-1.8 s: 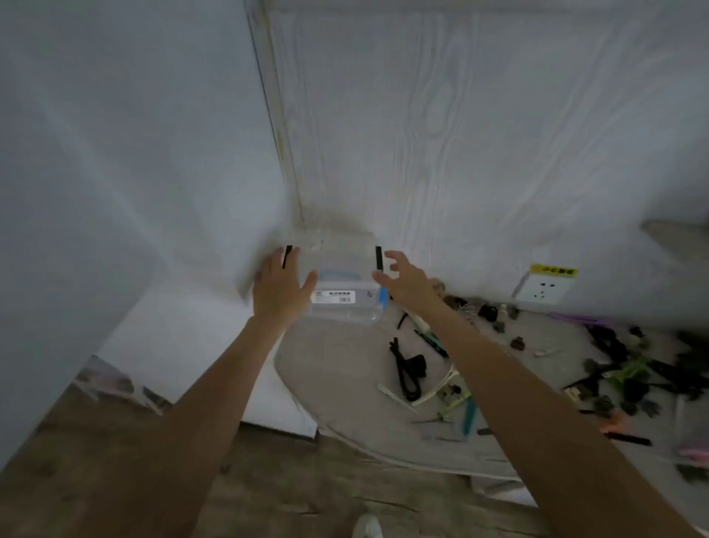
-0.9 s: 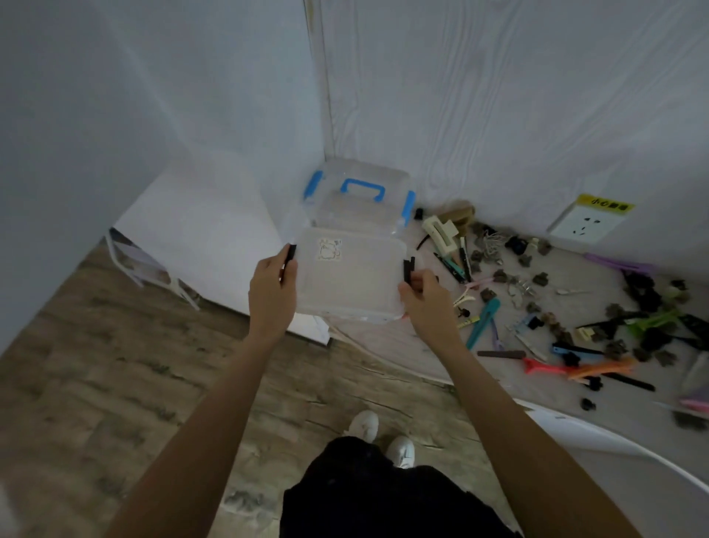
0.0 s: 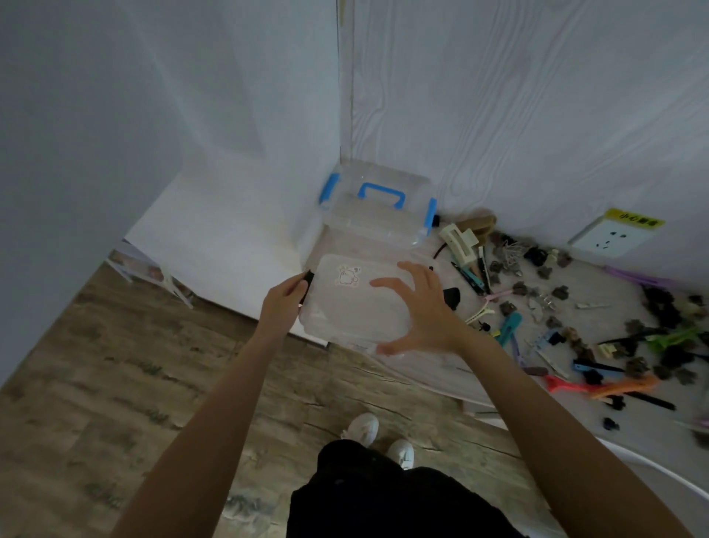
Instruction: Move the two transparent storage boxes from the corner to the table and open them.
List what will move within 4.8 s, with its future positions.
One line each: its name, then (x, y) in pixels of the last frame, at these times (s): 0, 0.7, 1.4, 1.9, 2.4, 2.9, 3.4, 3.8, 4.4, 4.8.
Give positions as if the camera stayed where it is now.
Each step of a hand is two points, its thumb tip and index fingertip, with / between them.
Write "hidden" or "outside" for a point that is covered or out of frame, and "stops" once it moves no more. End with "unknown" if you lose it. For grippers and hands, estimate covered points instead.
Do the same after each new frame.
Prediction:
clear box with black latches: (354, 308) (355, 307) (280, 313) (321, 306) (361, 303) stops
clear lid with white sticker: (357, 300) (362, 290) (393, 303) (364, 302) stops
clear box with blue latches: (377, 213) (377, 213) (377, 213) (377, 213) (377, 213) (382, 214) (393, 230) (403, 224) (378, 233) (380, 231)
clear lid with blue handle: (380, 197) (380, 197) (380, 197) (380, 197) (380, 197) (383, 201) (403, 220) (408, 207) (388, 183) (394, 186)
left hand: (302, 280)/(310, 270) (303, 286)/(304, 284) (219, 309)/(217, 288) (264, 299)/(259, 282) (316, 294)/(304, 272) (350, 219)/(334, 192) (339, 203)/(342, 209) (352, 199)/(352, 187) (329, 224)/(322, 212) (365, 243)/(363, 243)
right hand: (375, 345)/(373, 279) (366, 343)/(378, 276) (390, 349)/(405, 293) (395, 296)/(391, 287) (414, 298)/(419, 281) (426, 213)/(445, 200) (417, 255)/(423, 231) (424, 233)/(428, 223) (424, 163)/(429, 160) (425, 231)/(441, 200)

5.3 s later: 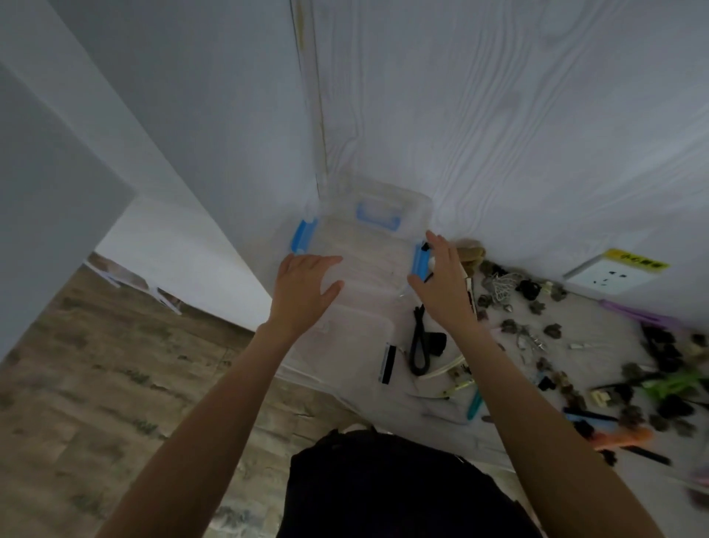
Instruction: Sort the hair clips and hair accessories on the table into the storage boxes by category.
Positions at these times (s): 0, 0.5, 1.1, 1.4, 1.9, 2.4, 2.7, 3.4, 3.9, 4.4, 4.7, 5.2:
black looped claw clip: (424, 342) (424, 342) (453, 342) (456, 341) (483, 339) (502, 332) (489, 333) (472, 295) (379, 276) (401, 256) (393, 269) (393, 269)
silver wire claw clip: (503, 286) (503, 286) (503, 286) (503, 286) (503, 286) (503, 286) (501, 291) (534, 279) (499, 296) (447, 253) (415, 232) (388, 251)
left hand: (340, 278)/(339, 259) (477, 374)/(486, 333) (472, 364)/(462, 336) (481, 353)/(457, 314) (510, 372)/(470, 334) (526, 355)/(495, 317) (504, 352)/(485, 316) (476, 321)/(465, 272) (383, 296)/(369, 258) (412, 269)/(397, 251) (369, 262)/(362, 243) (380, 266)/(385, 252)
right hand: (410, 271)/(430, 231) (479, 414)/(503, 380) (490, 398)/(509, 365) (581, 425)/(605, 400) (568, 402)/(594, 383) (586, 383)/(588, 358) (543, 314)/(533, 287) (527, 288)/(549, 269) (489, 306)/(500, 284) (434, 244)/(460, 236) (390, 234)/(410, 218) (438, 258)/(436, 250)

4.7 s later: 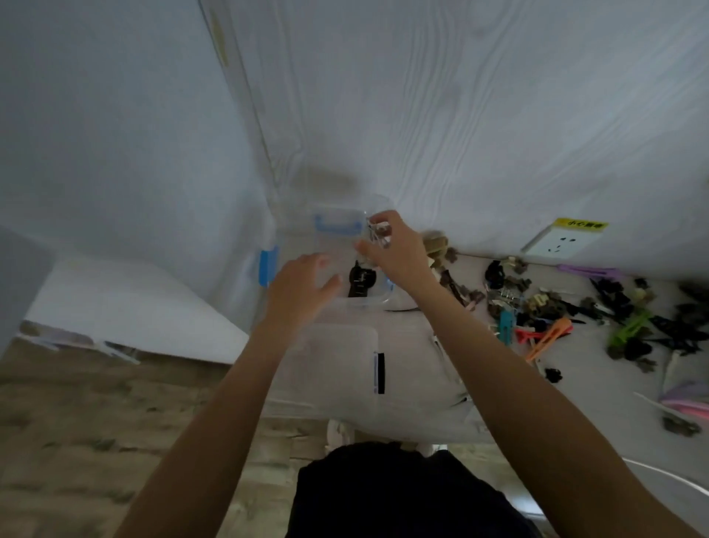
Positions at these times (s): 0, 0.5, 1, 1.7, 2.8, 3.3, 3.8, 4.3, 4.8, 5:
silver wire claw clip: (379, 233) (355, 257) (333, 280) (333, 280) (333, 280) hidden hidden hidden hidden hidden
cream rectangular claw clip: (412, 265) (412, 265) (412, 265) (444, 300) (306, 265) (301, 270) stops
tan claw clip: (435, 245) (435, 245) (435, 245) (470, 264) (356, 247) (341, 265) (326, 282) stops
black slotted claw clip: (678, 331) (678, 331) (678, 331) (678, 331) (678, 331) (678, 331) (678, 331) (678, 331) (685, 340) (707, 330)
left hand: (339, 273)/(328, 254) (353, 276)/(355, 260) (445, 286)/(436, 250) (437, 299)/(438, 278) (309, 268)/(300, 255) (375, 258)/(373, 252) (553, 358)/(559, 334) (679, 373)/(685, 344) (688, 352)/(683, 324) outside/(705, 317)
right hand: (356, 240)/(372, 221) (408, 257)/(405, 248) (500, 294)/(492, 266) (484, 276)/(487, 266) (356, 233)/(363, 218) (411, 269)/(399, 259) (618, 399)/(608, 384) (691, 408)/outside outside outside

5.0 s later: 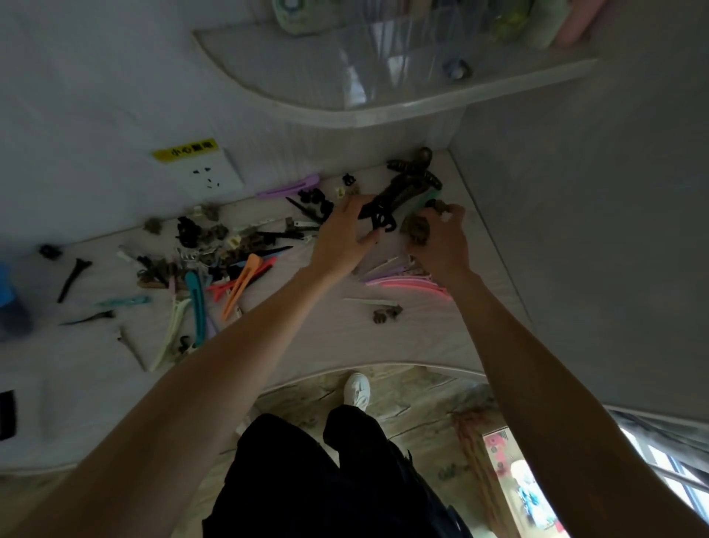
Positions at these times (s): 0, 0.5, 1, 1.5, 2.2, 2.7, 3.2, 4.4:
black slotted claw clip: (380, 211) (210, 236) outside outside outside outside outside outside
olive flower claw clip: (423, 224) (310, 226) (51, 238) outside outside outside outside outside
left hand: (380, 227)/(370, 198) (226, 252)/(213, 242) outside outside outside outside outside (193, 291)/(182, 260)
right hand: (411, 244)/(420, 216) (297, 253)/(310, 219) (31, 264)/(44, 232) outside outside outside outside (264, 298)/(251, 270)

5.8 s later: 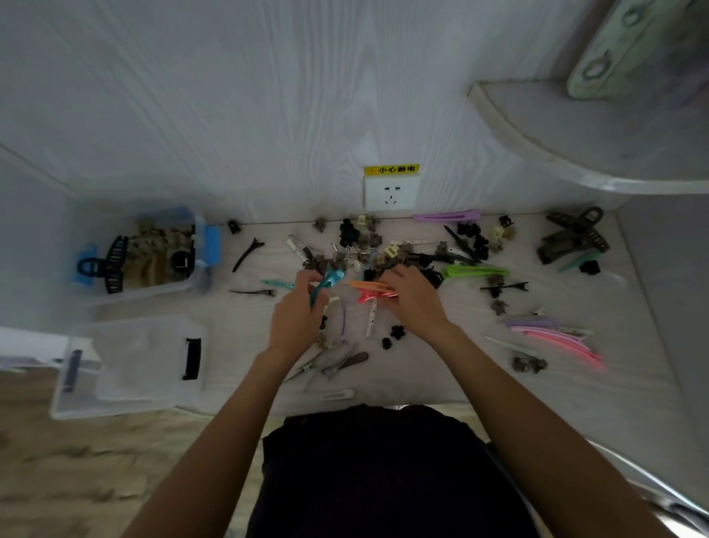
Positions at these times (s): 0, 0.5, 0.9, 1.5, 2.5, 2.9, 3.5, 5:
long teal hair clip: (326, 283) (380, 295) (382, 300) (344, 288) (151, 350) stops
long orange hair clip: (371, 286) (464, 252) (458, 257) (410, 264) (118, 319) (139, 348) (145, 369) (145, 369)
long coral red hair clip: (374, 296) (467, 267) (464, 273) (423, 290) (111, 329) (127, 386) stops
long green hair clip: (475, 271) (475, 271) (447, 269) (404, 275) (136, 325) (157, 336) (147, 337) (147, 337)
left hand: (325, 287)/(321, 277) (390, 310)/(371, 288) (395, 318)/(370, 295) (344, 293)/(340, 289) (79, 350)/(89, 334) (72, 345)/(85, 327) (285, 385)/(293, 365) (301, 369)/(299, 360)
right hand: (378, 296)/(381, 286) (475, 272)/(476, 258) (473, 273)/(477, 262) (405, 292)/(419, 294) (106, 342)/(125, 324) (114, 354)/(124, 331) (329, 428)/(324, 396) (348, 361)/(342, 353)

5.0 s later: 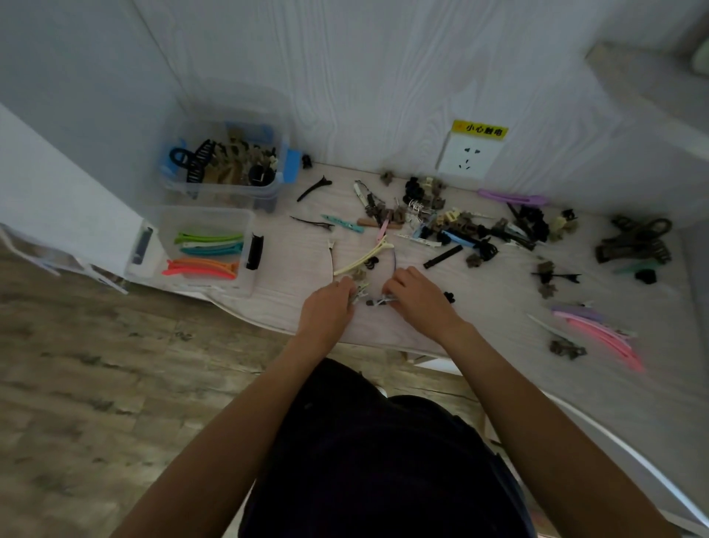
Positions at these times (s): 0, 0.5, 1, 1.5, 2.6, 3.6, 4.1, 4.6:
brown flat hair clip: hidden hidden (294, 228) hidden (189, 270) stops
thin metal hair clip: (358, 288) (342, 277) (205, 250) hidden hidden hidden hidden hidden
long cream hair clip: (362, 258) (362, 258) (362, 258) (362, 258) (372, 250) (347, 219) stops
small lavender hair clip: (394, 258) (394, 258) (394, 258) (394, 258) (413, 252) (418, 239) (389, 240) (386, 257)
left hand: (351, 299)/(349, 291) (335, 290)/(335, 279) (191, 256)/(197, 245) (161, 241)/(172, 243) (356, 249)/(358, 242) (330, 228)/(337, 216) (333, 231)/(338, 219) (329, 229)/(332, 222)
right hand: (395, 304)/(391, 295) (388, 291)/(387, 285) (290, 217)/(296, 230) (192, 243)/(201, 233) (421, 265)/(419, 253) (418, 243)/(421, 240) (387, 212)/(393, 214) (381, 228)/(377, 216)

